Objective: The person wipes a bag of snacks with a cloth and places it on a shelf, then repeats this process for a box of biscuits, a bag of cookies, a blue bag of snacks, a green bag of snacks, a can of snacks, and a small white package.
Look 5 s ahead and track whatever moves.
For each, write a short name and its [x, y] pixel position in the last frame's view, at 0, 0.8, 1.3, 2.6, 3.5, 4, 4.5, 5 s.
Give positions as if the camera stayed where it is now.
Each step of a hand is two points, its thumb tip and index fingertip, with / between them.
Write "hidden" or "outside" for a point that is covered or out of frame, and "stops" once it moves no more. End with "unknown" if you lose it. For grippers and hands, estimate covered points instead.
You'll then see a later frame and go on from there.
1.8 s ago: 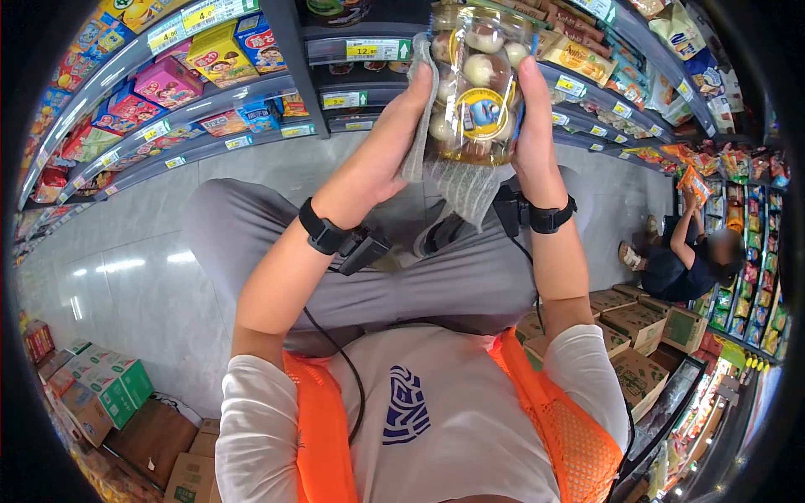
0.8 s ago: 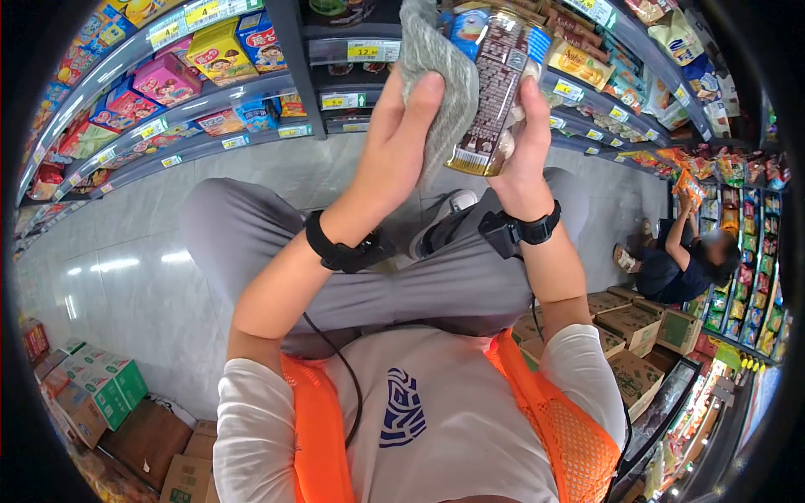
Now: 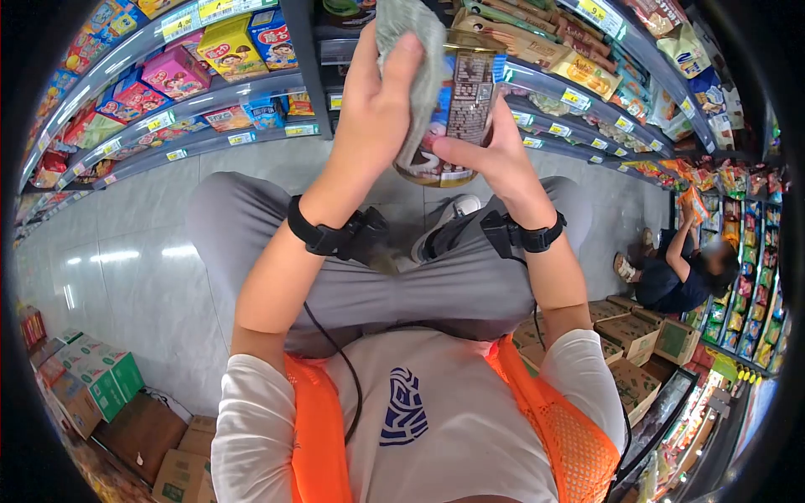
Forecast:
clear snack jar with blue label and gold lid: [455, 107] [540, 69] [472, 60] hidden [458, 46] [419, 26] [420, 9] outside
gray striped cloth: [415, 63] [475, 130] [408, 115] [459, 65] [383, 110] [392, 93] [391, 87] [402, 76]
left hand: [409, 37]/[416, 23] [475, 98]/[486, 85] [397, 70]/[430, 76] [480, 135]/[494, 75] [363, 63]/[417, 56] [359, 60]/[402, 60] [368, 53]/[395, 54] [387, 52]/[407, 52]
right hand: [432, 148]/[446, 79] [566, 94]/[539, 72] [439, 111]/[506, 2] [426, 134]/[470, 55] [430, 104]/[488, 6] [423, 38]/outside outside outside

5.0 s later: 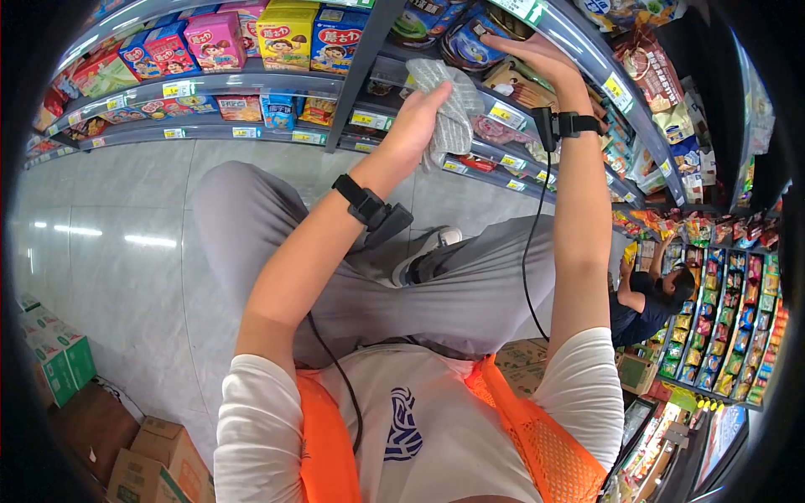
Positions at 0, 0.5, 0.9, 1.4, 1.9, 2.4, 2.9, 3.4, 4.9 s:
gray striped cloth: [450, 111] [455, 115] [459, 127] [497, 142] [514, 156] [610, 165] [573, 207] [175, 282] [108, 144]
left hand: [446, 86]/[458, 90] [451, 90]/[464, 96] [452, 94]/[466, 101] [489, 104]/[498, 116] [526, 124]/[536, 134] [627, 121]/[620, 134] [553, 208]/outside [160, 313]/[116, 222] [103, 151]/[115, 127]
right hand: [485, 46]/[490, 41] [461, 34]/[475, 19] [481, 79]/[498, 17] [672, 179]/[696, 119] [704, 416]/[724, 415] [622, 223]/[656, 180] [615, 241]/[623, 170] [346, 236]/[330, 190] [223, 224]/[229, 217]

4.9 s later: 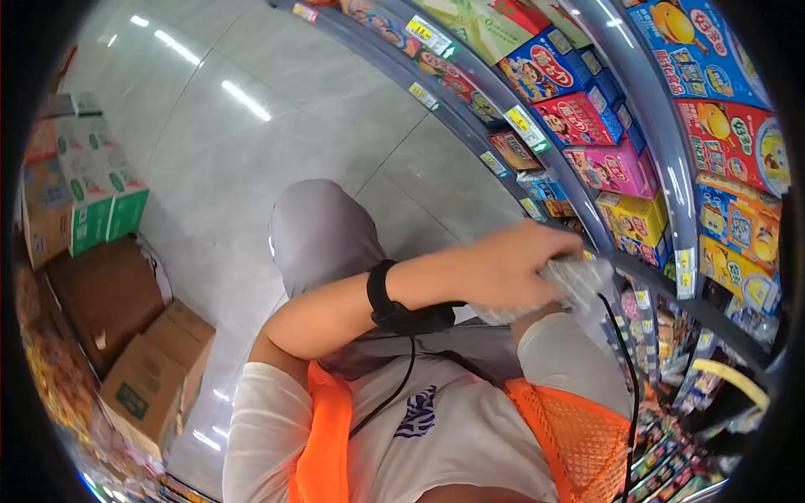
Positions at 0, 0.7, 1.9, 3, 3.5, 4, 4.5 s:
gray striped cloth: [563, 283] [619, 325] [639, 454] [601, 408] [582, 473] [548, 352] [544, 305]
small white box: hidden hidden hidden hidden [535, 352] [534, 238] [553, 244]
left hand: [560, 291]/[573, 261] [594, 354]/[659, 243] [640, 460]/[678, 436] [650, 407]/[682, 374] [560, 482]/[531, 432] [561, 375]/[571, 331] [545, 353]/[555, 269]
right hand: [445, 251]/[447, 241] [590, 386]/[583, 351] unknown

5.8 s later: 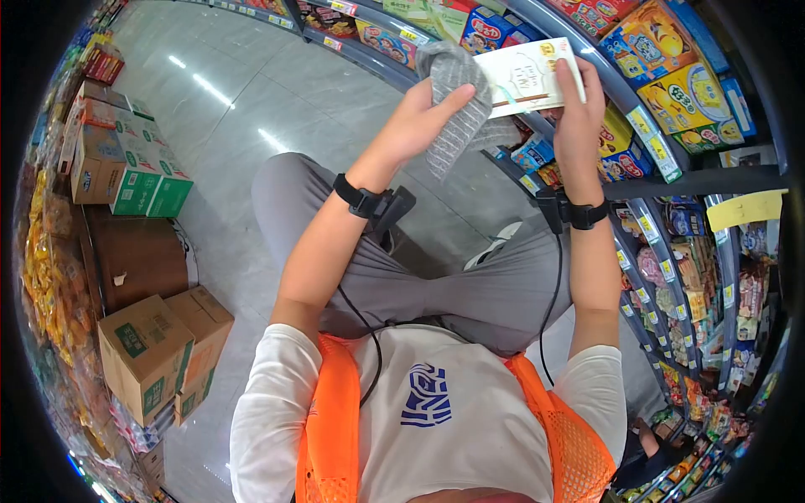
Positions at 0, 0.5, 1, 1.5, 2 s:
gray striped cloth: [455, 107] [456, 52] [523, 148] [518, 153] [516, 153]
left hand: [472, 90]/[473, 86] [477, 88]/[478, 76] [542, 115]/[535, 111] [538, 126]/[536, 124] [534, 126]/[531, 124]
right hand: [560, 65]/[555, 62] [512, 99]/[524, 77] unknown

